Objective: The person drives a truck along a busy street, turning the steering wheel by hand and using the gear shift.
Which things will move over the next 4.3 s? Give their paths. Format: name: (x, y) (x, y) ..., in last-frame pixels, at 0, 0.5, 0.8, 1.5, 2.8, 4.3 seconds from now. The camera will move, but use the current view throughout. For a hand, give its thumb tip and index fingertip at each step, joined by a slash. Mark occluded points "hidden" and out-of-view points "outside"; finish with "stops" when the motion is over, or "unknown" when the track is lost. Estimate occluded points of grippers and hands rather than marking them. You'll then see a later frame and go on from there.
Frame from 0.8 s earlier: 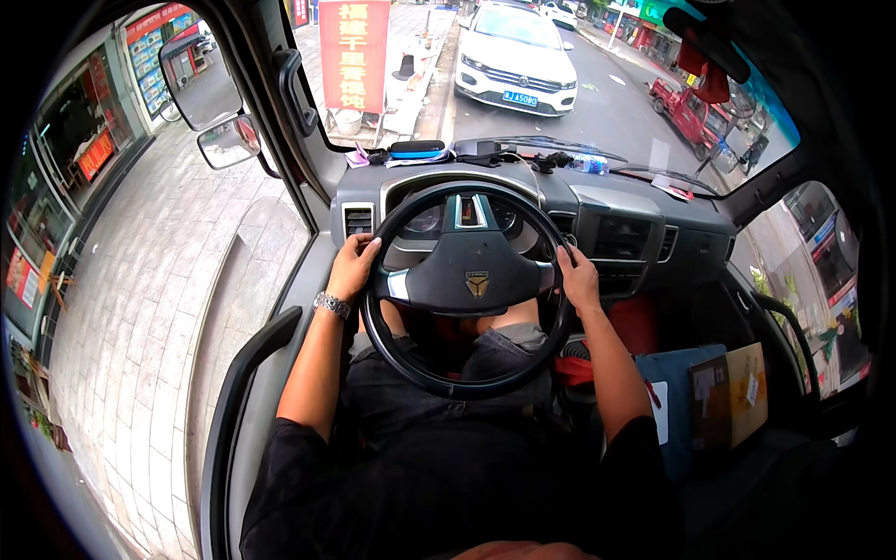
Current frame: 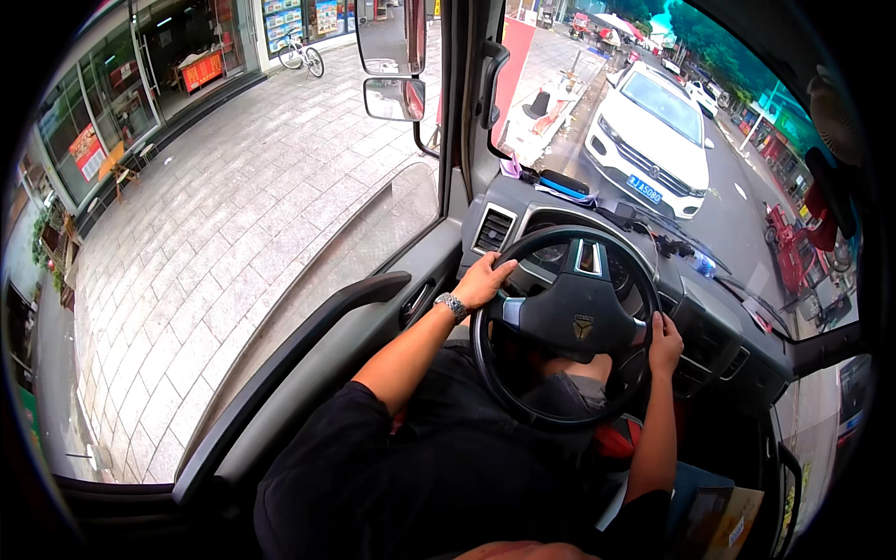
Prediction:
black steering wheel: (571, 326) (560, 328) (557, 329) (548, 325) (545, 322) (553, 326)
gear shift lever with red boot: (622, 438) (622, 438) (622, 438) (622, 438) (622, 438) (649, 440)
left hand: (514, 263)/(507, 265) (487, 302)/(477, 300) (481, 347)/(472, 347) (476, 352)/(479, 344) (471, 323)/(467, 325) (475, 331)/(467, 317)
right hand: (658, 313)/(663, 314) (654, 310)/(660, 308) (641, 364)/(645, 358) (639, 360)/(642, 355) (644, 331)/(645, 322) (643, 437)/(664, 426)

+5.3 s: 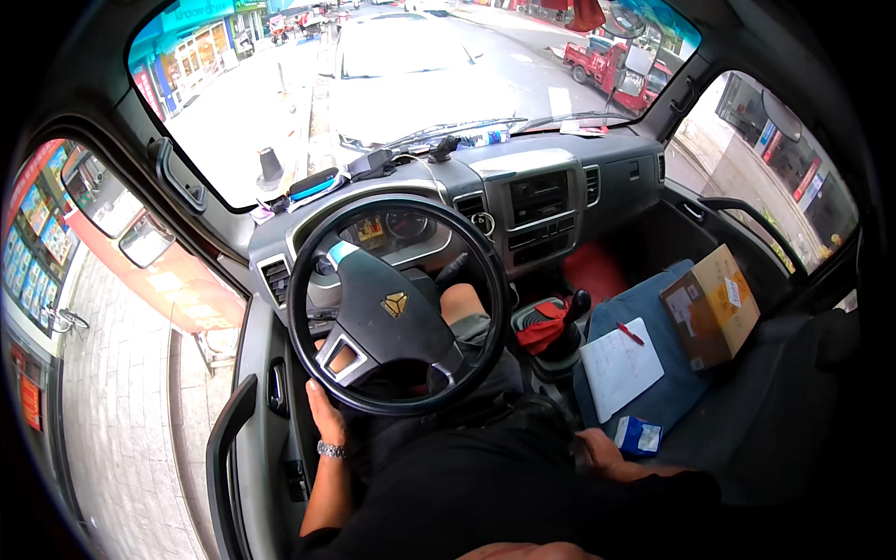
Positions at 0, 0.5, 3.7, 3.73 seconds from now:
truck driver's door: (249, 403) (246, 412) (187, 448) (191, 441)
left hand: (309, 385)/(313, 376) (300, 378)/(285, 377) (129, 438)/(132, 453) (129, 439)/(132, 453)
right hand: (583, 443)/(578, 433) (560, 286)/(563, 270) (433, 303)/(436, 292) (436, 301)/(439, 291)

